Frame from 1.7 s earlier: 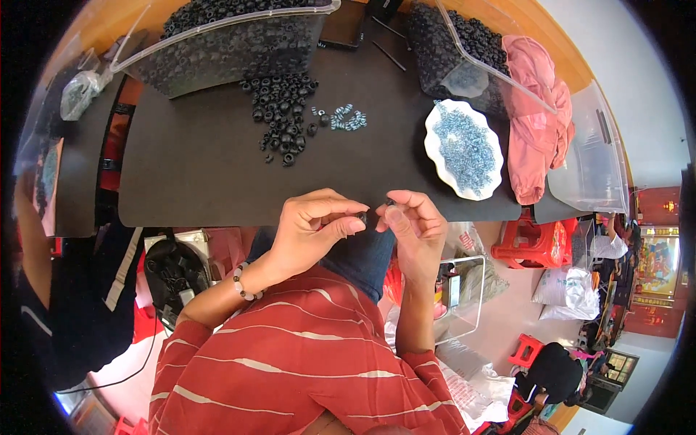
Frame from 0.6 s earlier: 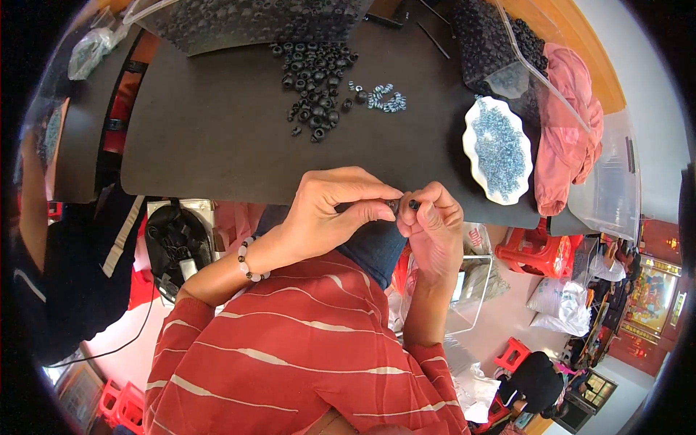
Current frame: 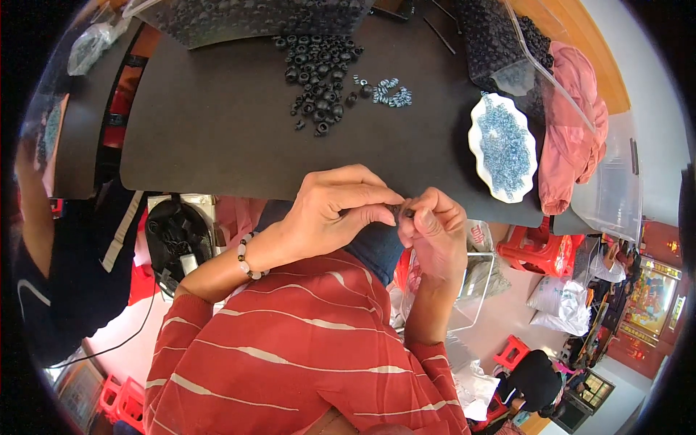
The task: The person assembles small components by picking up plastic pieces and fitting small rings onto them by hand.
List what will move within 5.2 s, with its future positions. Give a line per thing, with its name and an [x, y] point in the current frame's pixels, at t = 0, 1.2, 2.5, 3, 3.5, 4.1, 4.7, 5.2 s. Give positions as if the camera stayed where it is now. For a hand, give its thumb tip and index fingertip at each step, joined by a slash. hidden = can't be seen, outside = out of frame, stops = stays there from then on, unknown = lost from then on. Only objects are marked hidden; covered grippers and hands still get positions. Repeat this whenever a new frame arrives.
black plastic bead: [396, 212] [390, 228] hidden [378, 196] stops
left hand: [383, 214]/[397, 201] [372, 231]/[388, 220] [357, 270]/[377, 270] [373, 206]/[379, 184] [372, 208]/[374, 185] [371, 209]/[372, 189] [372, 206]/[370, 187] [373, 209]/[373, 183]
right hand: [419, 210]/[415, 216] [396, 223]/[400, 227] [381, 285]/[367, 272] [425, 180]/[372, 186] [401, 194]/[378, 191] [394, 186]/[387, 200] [395, 179]/[393, 211] [387, 191]/[386, 194]

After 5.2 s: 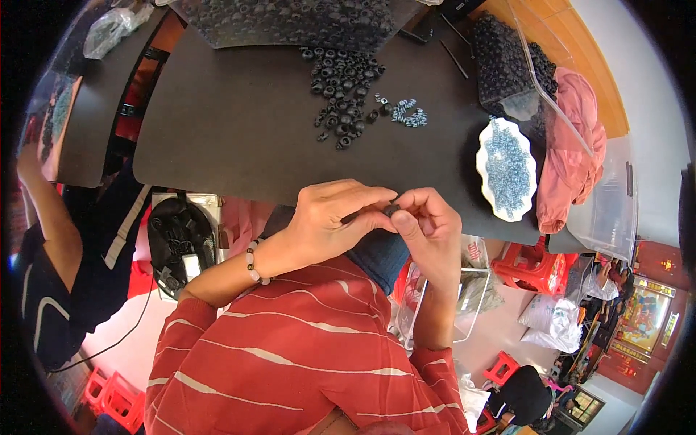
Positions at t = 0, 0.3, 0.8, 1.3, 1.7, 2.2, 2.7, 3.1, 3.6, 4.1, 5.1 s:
black plastic bead: [372, 116] [372, 116] [372, 116] [380, 131] [363, 165] [352, 166] [342, 150] [349, 157] [365, 165] [393, 186] [395, 193]
small metal ring: hidden hidden hidden hidden hidden hidden hidden hidden [403, 122] [396, 185] [394, 192]
left hand: [388, 222]/[390, 198] [376, 207]/[373, 195] [363, 195]/[356, 196] [360, 175]/[361, 167] [353, 172]/[366, 158] [349, 179]/[359, 155] [328, 153]/[347, 145] [336, 158]/[353, 148] [358, 172]/[367, 155] [387, 194]/[395, 179] [391, 200]/[396, 187]
right hand: [402, 206]/[400, 209] [481, 148]/[485, 149] [402, 126]/[402, 96] [382, 146]/[388, 126] [364, 184]/[372, 155] [400, 114]/[400, 100] [377, 97]/[385, 95] [376, 102]/[381, 97] [409, 121]/[413, 101] [405, 190]/[416, 166] [417, 180]/[413, 169]

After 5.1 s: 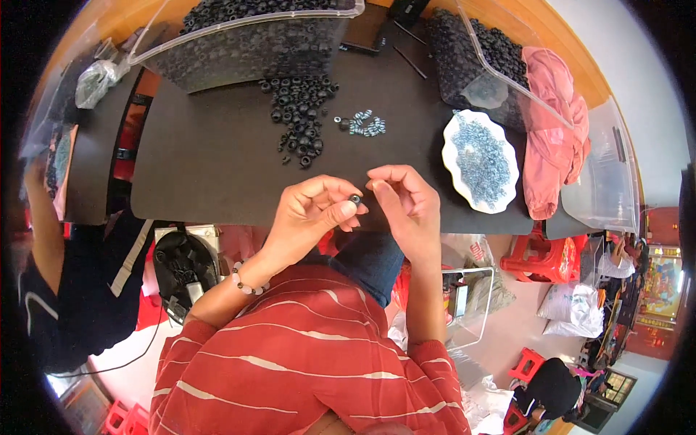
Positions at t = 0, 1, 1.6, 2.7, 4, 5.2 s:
black plastic bead: [356, 200] [350, 198] [347, 198] [347, 200] [316, 200] [362, 209]
small metal ring: [356, 200] [350, 198] [347, 198] [347, 200] [316, 200] [362, 209]
left hand: [353, 207]/[358, 195] [346, 205]/[352, 194] [342, 203]/[349, 194] [343, 205]/[350, 194] [315, 210]/[317, 192] [357, 219]/[363, 200]
right hand: [378, 185]/[374, 176] [486, 188]/[492, 192] [462, 113]/[468, 113] [475, 189]/[482, 183] [375, 128]/[375, 109] [413, 206]/[397, 191]

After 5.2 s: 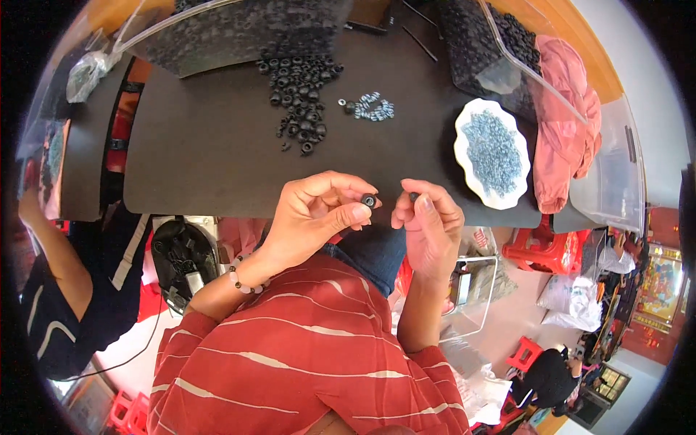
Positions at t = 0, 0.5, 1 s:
black plastic bead: [369, 201] [404, 216] [416, 224]
small metal ring: [369, 201] [404, 216] [416, 224]
small metal ring: [413, 197] [429, 225] [429, 233]
left hand: [364, 212]/[370, 191] [400, 226]/[406, 209] [411, 235]/[417, 218]
right hand: [424, 200]/[406, 182] [441, 227]/[431, 215] [440, 237]/[429, 227]

